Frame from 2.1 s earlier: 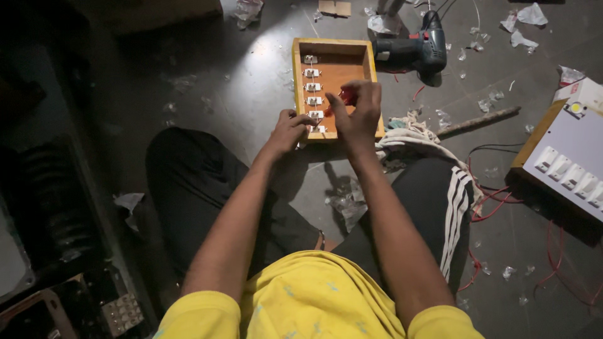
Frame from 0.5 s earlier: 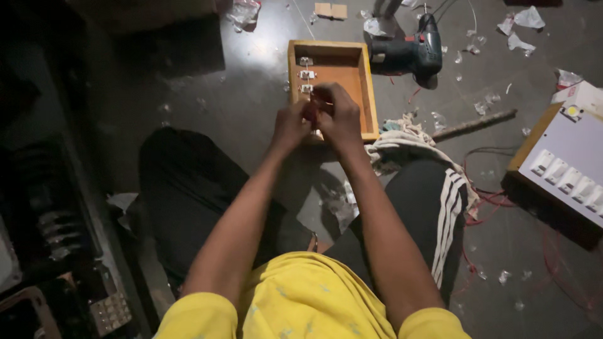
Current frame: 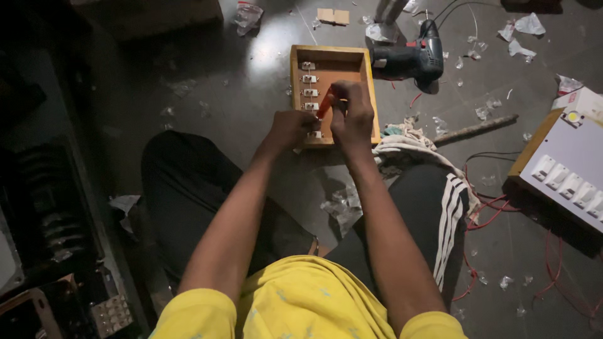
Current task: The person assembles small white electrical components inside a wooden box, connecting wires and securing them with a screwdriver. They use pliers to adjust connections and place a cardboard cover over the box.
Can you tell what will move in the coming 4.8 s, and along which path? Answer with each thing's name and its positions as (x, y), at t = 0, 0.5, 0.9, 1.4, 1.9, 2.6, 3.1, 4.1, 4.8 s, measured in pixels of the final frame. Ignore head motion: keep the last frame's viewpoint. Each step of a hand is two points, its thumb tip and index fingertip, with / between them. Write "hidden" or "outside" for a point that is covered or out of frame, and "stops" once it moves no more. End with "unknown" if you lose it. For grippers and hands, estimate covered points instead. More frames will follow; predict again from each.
red-handled screwdriver: (324, 106) (325, 107) (322, 110) (322, 108) (326, 102) (331, 105) (332, 105) (365, 122) hidden
left hand: (317, 128)/(317, 123) (315, 129)/(317, 125) (316, 127)/(316, 124) (315, 127)/(315, 125) (315, 127)/(315, 127) (315, 130)/(316, 126) (312, 126)/(326, 118) (313, 114)/(319, 97) (295, 71)/(286, 72)
right hand: (335, 97)/(336, 85) (335, 95)/(334, 82) (326, 98)/(329, 87) (325, 99)/(328, 84) (326, 99)/(329, 84) (325, 104)/(331, 90) (328, 100)/(333, 85) (379, 113)/(387, 115) outside

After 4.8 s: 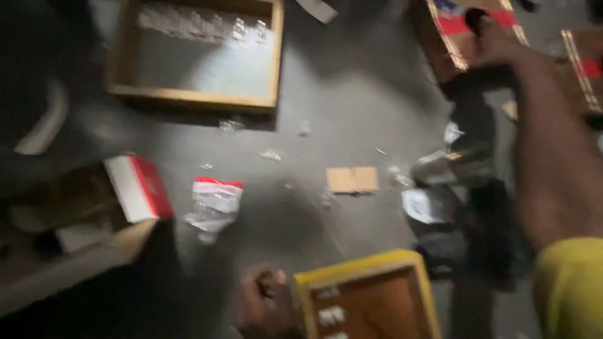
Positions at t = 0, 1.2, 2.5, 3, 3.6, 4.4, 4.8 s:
cardboard wire box with red stripe and round hole: (471, 33) outside outside stops
thin red wire: hidden outside outside outside outside outside (247, 338)
right hand: (445, 62)/(455, 15) outside outside outside outside/(348, 337) outside/(346, 337) outside/(342, 334)

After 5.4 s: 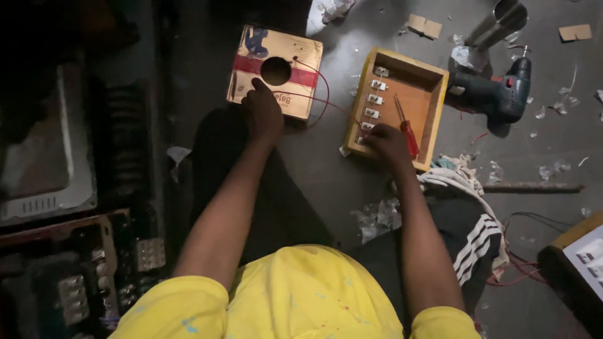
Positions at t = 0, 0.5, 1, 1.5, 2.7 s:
thin red wire: (324, 102) (323, 96) (334, 120) (338, 117) (394, 164)
left hand: (267, 96)/(259, 85) (270, 97)/(266, 91) (350, 159)/(351, 152) (390, 167)/(384, 165) (384, 173)/(386, 165)
right hand: (366, 137)/(369, 137) (371, 133)/(374, 129) (367, 171)/(369, 160) (395, 183)/(399, 165) (415, 170)/(406, 169)

